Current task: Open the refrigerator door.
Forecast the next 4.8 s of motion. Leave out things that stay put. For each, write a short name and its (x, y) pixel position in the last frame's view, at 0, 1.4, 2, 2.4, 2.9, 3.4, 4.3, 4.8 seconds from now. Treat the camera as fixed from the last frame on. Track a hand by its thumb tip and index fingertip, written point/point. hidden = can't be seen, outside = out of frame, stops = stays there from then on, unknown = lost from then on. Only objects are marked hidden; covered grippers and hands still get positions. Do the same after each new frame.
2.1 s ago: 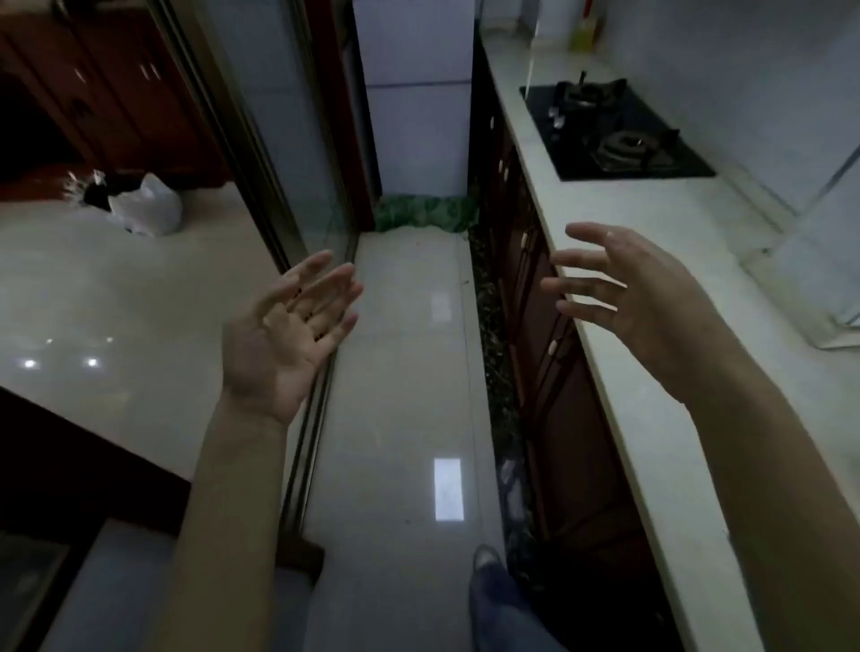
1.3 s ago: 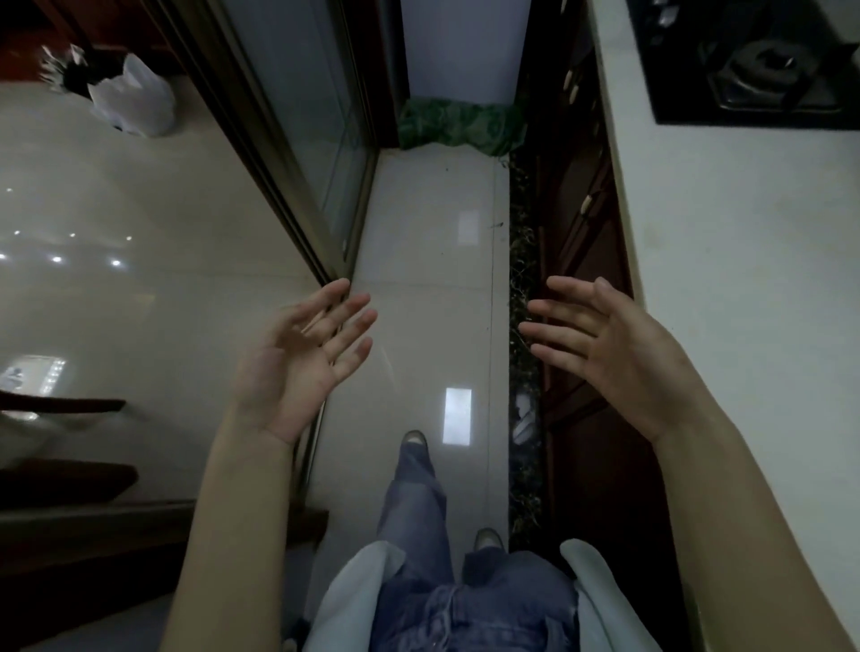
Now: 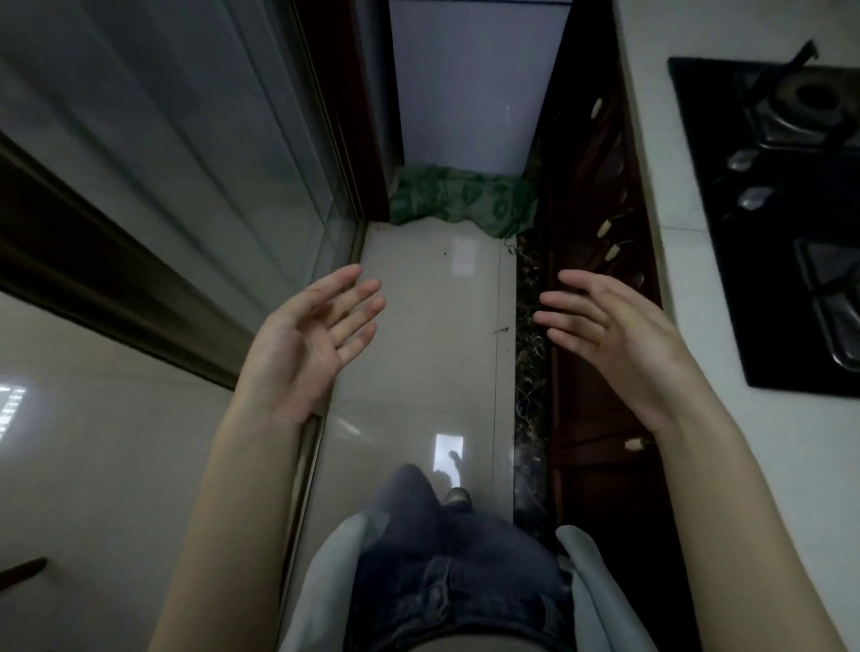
left hand: (337, 284)/(366, 266) outside outside outside outside outside outside unknown
right hand: (587, 283)/(555, 276) outside outside outside outside outside outside outside

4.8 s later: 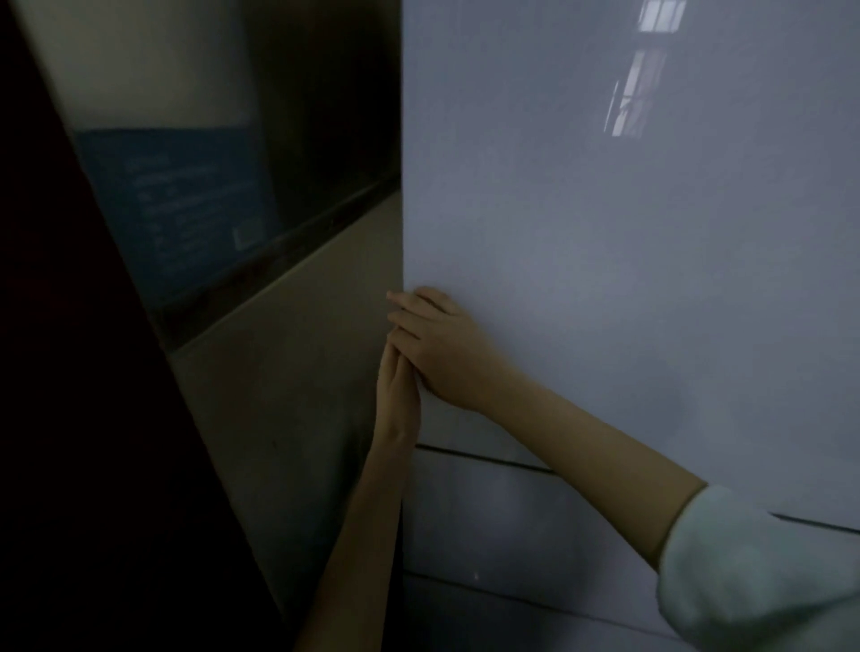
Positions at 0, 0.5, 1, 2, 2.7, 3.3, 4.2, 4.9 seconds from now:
upper refrigerator door: (632, 242) (645, 240) (665, 231) (710, 238) (809, 287) outside outside outside
right hand: (413, 375)/(401, 356) (412, 384)/(406, 346) (404, 360)/(387, 316) (425, 525)/(390, 463) outside unknown

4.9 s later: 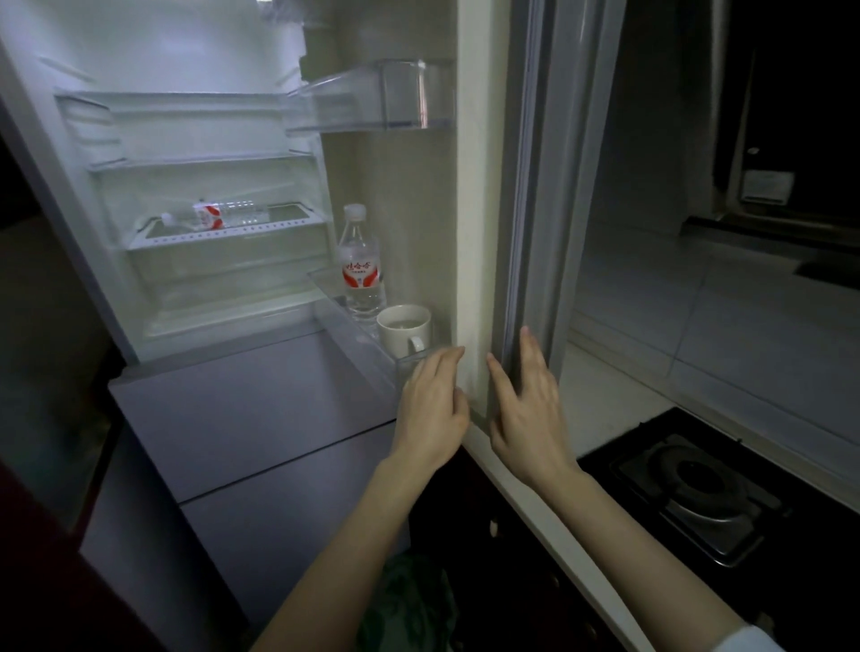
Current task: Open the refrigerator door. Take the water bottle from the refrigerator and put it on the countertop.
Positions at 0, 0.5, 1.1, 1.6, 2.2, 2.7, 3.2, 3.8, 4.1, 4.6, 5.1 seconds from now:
upper refrigerator door: (464, 202) (488, 203) stops
left hand: (452, 389)/(458, 345) (448, 389)/(455, 347) (465, 395)/(467, 338) (483, 379)/(485, 328) (430, 358)/(422, 317) (300, 334)/(283, 297) (213, 288)/(204, 255) (190, 252)/(181, 222) (194, 236)/(185, 212) (198, 224)/(194, 202) (223, 226)/(208, 196)
right hand: (501, 416)/(495, 358) (500, 410)/(485, 358) (475, 404)/(473, 353) (488, 389)/(487, 346) (437, 374)/(427, 333) (339, 354)/(325, 316) (262, 301)/(251, 268) (229, 250)/(218, 224) (222, 231)/(209, 210) (238, 216)/(220, 196) (229, 223)/(223, 196)

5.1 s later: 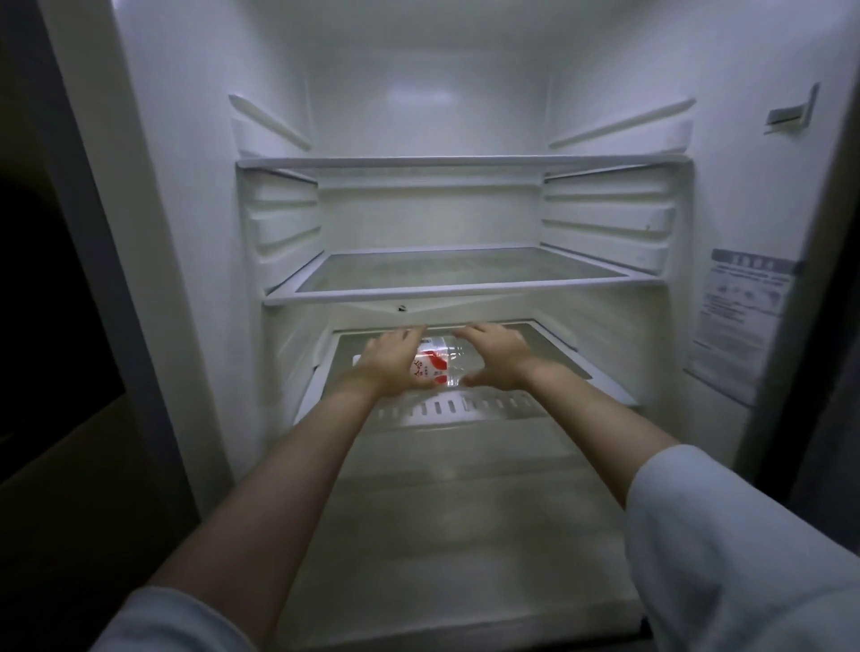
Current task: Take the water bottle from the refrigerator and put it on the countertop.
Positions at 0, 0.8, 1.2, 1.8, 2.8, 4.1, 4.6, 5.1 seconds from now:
clear water bottle with red and white label: (441, 360) (445, 354) (454, 354) (502, 411) outside hidden hidden hidden
left hand: (443, 382)/(425, 322) (438, 372)/(429, 329) (427, 380)/(442, 318) (473, 453)/(468, 366) unknown
right hand: (455, 379)/(451, 325) (462, 383)/(462, 330) (458, 392)/(473, 331) (453, 474)/(495, 422) outside unknown

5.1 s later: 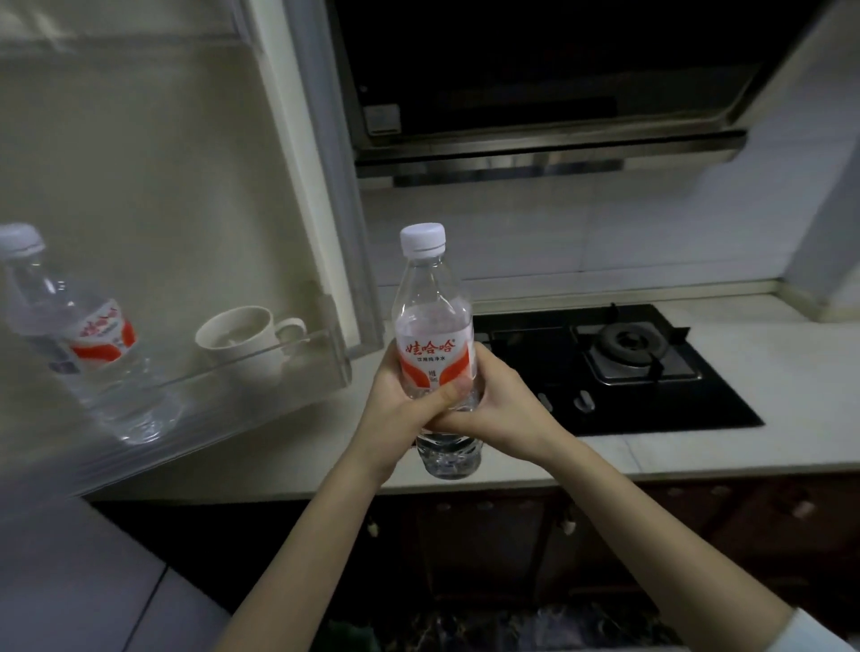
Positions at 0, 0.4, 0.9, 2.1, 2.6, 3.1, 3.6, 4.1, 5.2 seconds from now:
clear water bottle with red and white label: (437, 352) (547, 371) (734, 408) outside outside outside outside outside outside
left hand: (474, 387)/(442, 334) (573, 408)/(551, 355) (740, 452)/(706, 386) outside outside outside outside outside outside
right hand: (417, 420)/(431, 356) (509, 431)/(528, 371) (663, 463)/(685, 403) outside outside outside outside outside outside

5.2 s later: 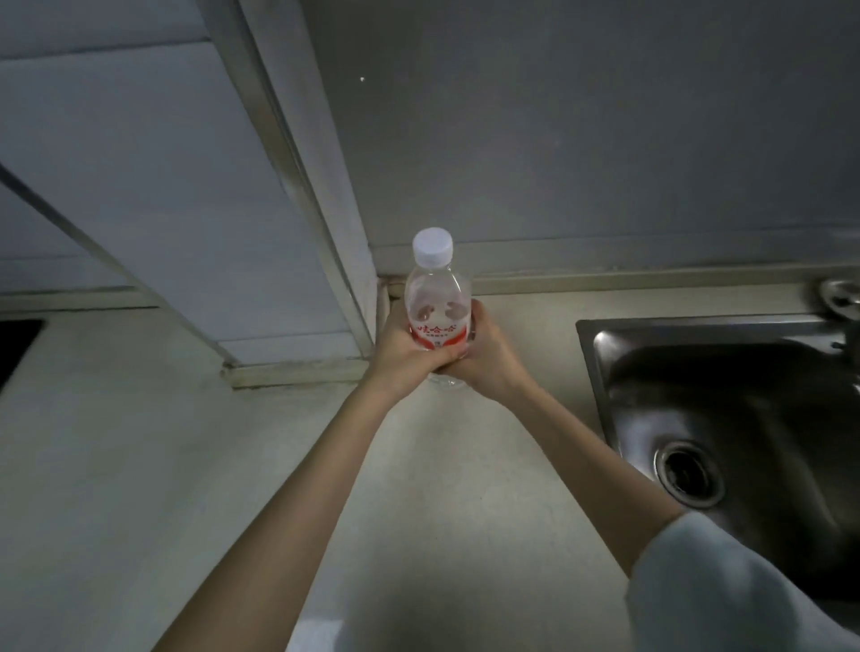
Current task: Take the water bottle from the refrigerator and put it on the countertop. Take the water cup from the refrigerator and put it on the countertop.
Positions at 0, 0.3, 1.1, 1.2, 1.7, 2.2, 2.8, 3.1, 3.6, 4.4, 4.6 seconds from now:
clear water bottle with red and white label: (439, 309) (418, 273) (400, 262) (399, 262) (387, 266) (387, 266) hidden hidden hidden hidden hidden
left hand: (468, 348)/(441, 305) (447, 307)/(414, 271) (428, 297)/(396, 258) (425, 292)/(395, 259) (405, 319)/(397, 298) (164, 401)/(189, 371) unknown
right hand: (426, 366)/(436, 315) (407, 327)/(421, 281) (399, 311)/(411, 276) (387, 305)/(409, 276) (424, 312)/(431, 283) (291, 368)/(273, 334) unknown

